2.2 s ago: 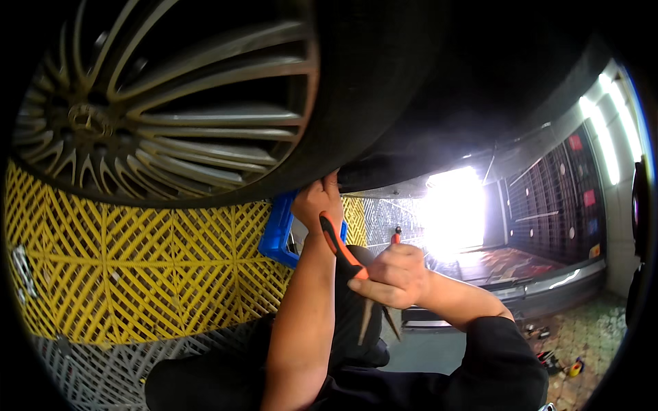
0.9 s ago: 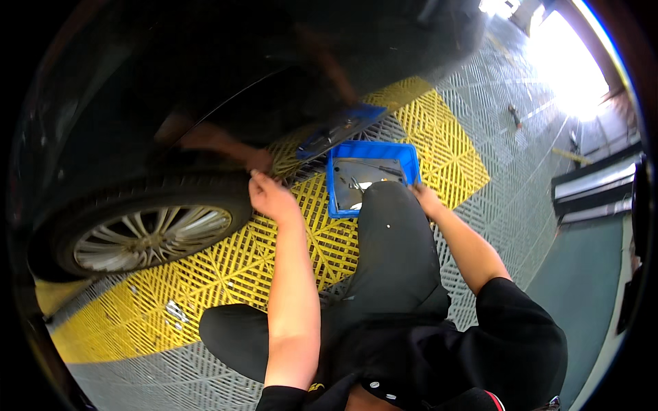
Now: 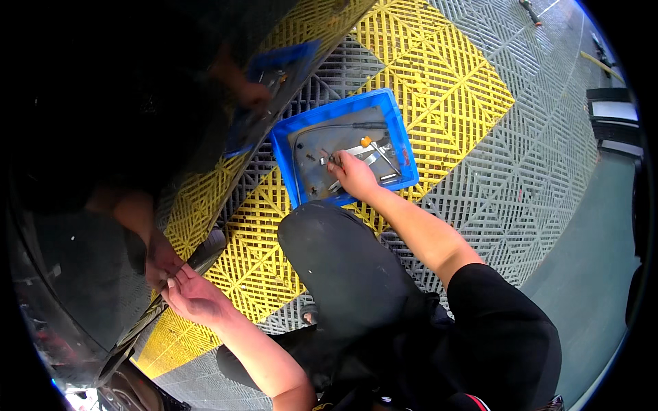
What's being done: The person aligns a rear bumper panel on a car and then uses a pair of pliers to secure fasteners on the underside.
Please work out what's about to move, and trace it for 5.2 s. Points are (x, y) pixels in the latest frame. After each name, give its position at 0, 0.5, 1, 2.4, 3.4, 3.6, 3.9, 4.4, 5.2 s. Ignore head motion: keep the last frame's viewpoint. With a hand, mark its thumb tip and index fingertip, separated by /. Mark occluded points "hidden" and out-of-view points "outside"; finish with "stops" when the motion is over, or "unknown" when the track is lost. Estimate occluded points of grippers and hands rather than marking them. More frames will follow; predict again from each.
orange and black needle-nose pliers: (335, 161) (346, 156) (254, 292) (270, 324) (224, 283) (219, 272) (211, 262) (217, 256) (234, 276)
left hand: (169, 281)/(166, 270) (180, 281)/(166, 264) (195, 265)/(188, 247) (239, 325)/(278, 315) (192, 271)/(187, 243) (185, 272)/(185, 245) (186, 267)/(201, 252) (193, 295)/(186, 280) (149, 281)/(146, 272)
right hand: (334, 164)/(338, 161) (342, 160)/(341, 151) (247, 300)/(246, 281) (282, 343)/(308, 310) (218, 297)/(232, 277) (211, 285)/(226, 265) (213, 269)/(223, 252) (220, 274)/(220, 249) (241, 295)/(248, 272)

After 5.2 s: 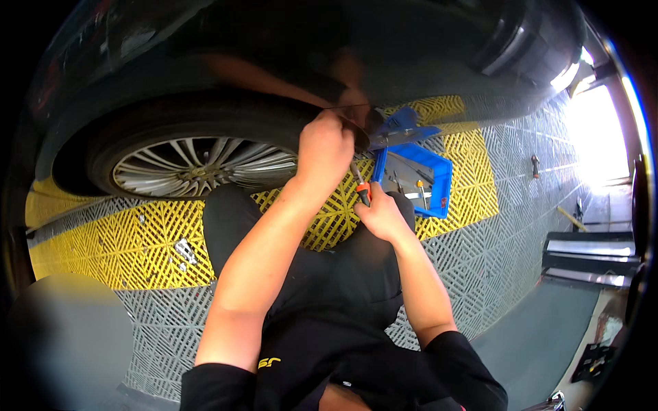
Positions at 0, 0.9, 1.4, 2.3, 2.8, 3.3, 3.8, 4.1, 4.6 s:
orange and black needle-nose pliers: (363, 188) (351, 174) (361, 178) (374, 186) (376, 199) (397, 218) (372, 186) (364, 190) (370, 192)
left hand: (344, 125)/(344, 119) (333, 125)/(331, 123) (348, 156)/(343, 137) (369, 155)/(369, 151) (362, 136)/(373, 139) (366, 136)/(374, 139) (370, 137)/(381, 138) (375, 137)/(380, 142) (374, 134)/(384, 142)
right hand: (362, 204)/(371, 193) (347, 189)/(358, 183) (350, 185)/(360, 181) (365, 189)/(365, 185) (369, 219)/(371, 213) (385, 225)/(383, 223) (364, 194)/(362, 188) (357, 179)/(357, 180) (361, 170)/(366, 173)

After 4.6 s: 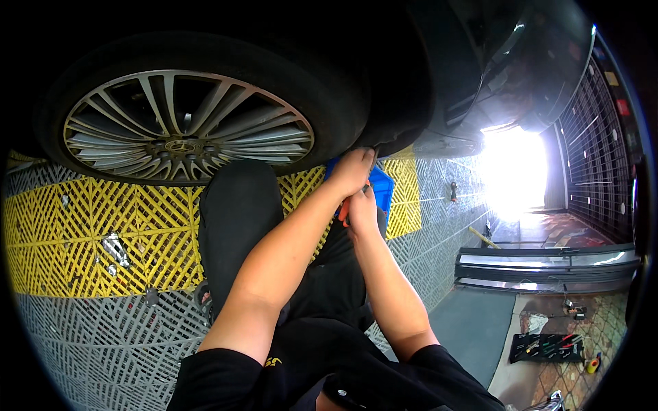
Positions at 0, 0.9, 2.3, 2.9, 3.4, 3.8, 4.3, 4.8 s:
orange and black needle-nose pliers: (352, 200) (373, 202) (368, 203) (346, 199) (350, 181) (339, 203) (368, 174) (365, 175)
left hand: (369, 148)/(369, 156) (365, 157)/(364, 153) (357, 153)/(359, 159) (365, 155)/(361, 156) (362, 154)/(363, 158) (364, 153)/(359, 156) (353, 159)/(358, 157) (370, 147)/(369, 143)
right hand: (350, 179)/(346, 182) (369, 209)/(375, 202) (365, 202)/(358, 195) (348, 176)/(346, 172) (344, 169)/(346, 165) (341, 177)/(344, 170) (361, 188)/(365, 176) (359, 187)/(367, 177)

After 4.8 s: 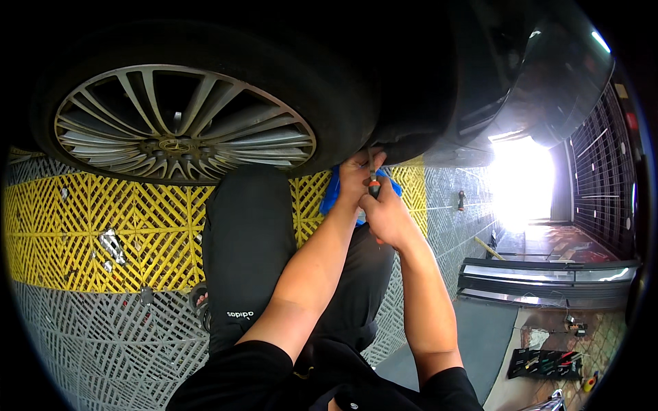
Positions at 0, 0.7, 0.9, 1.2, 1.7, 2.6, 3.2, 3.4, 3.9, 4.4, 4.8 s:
orange and black needle-nose pliers: (373, 184) (378, 185) (377, 184) (378, 184) (378, 186) (387, 279) (380, 280) (379, 277) (373, 275) stops
left hand: (380, 154)/(379, 149) (386, 151)/(383, 152) (384, 151)/(381, 151) (386, 150)/(383, 150) (384, 149)/(381, 151) (376, 149)/(377, 148) (370, 145)/(373, 144) (361, 149)/(364, 146) (361, 153)/(364, 150) (383, 155)/(366, 146) (382, 151)/(364, 147)
right hand: (366, 198)/(376, 186) (369, 197)/(368, 181) (368, 193)/(363, 178) (370, 192)/(363, 179) (369, 194)/(364, 180) (379, 287)/(376, 270) (374, 289)/(370, 272) (374, 288)/(370, 272) (368, 284)/(365, 267) stops

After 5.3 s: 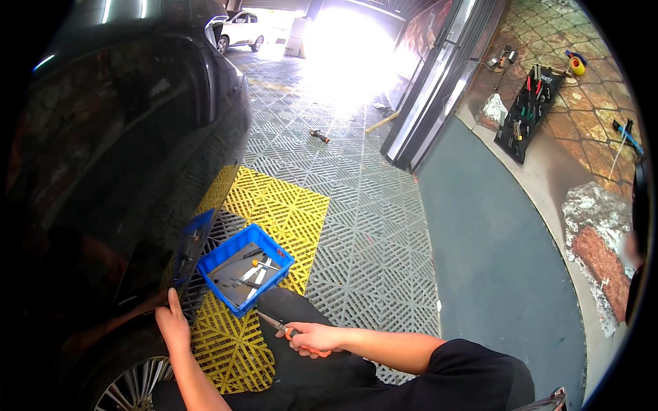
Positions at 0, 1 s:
orange and black needle-nose pliers: (288, 331) (252, 330)
left hand: (169, 287)/(172, 297) (179, 297)/(173, 290)
right hand: (294, 345)/(280, 337) (252, 341)/(247, 330)

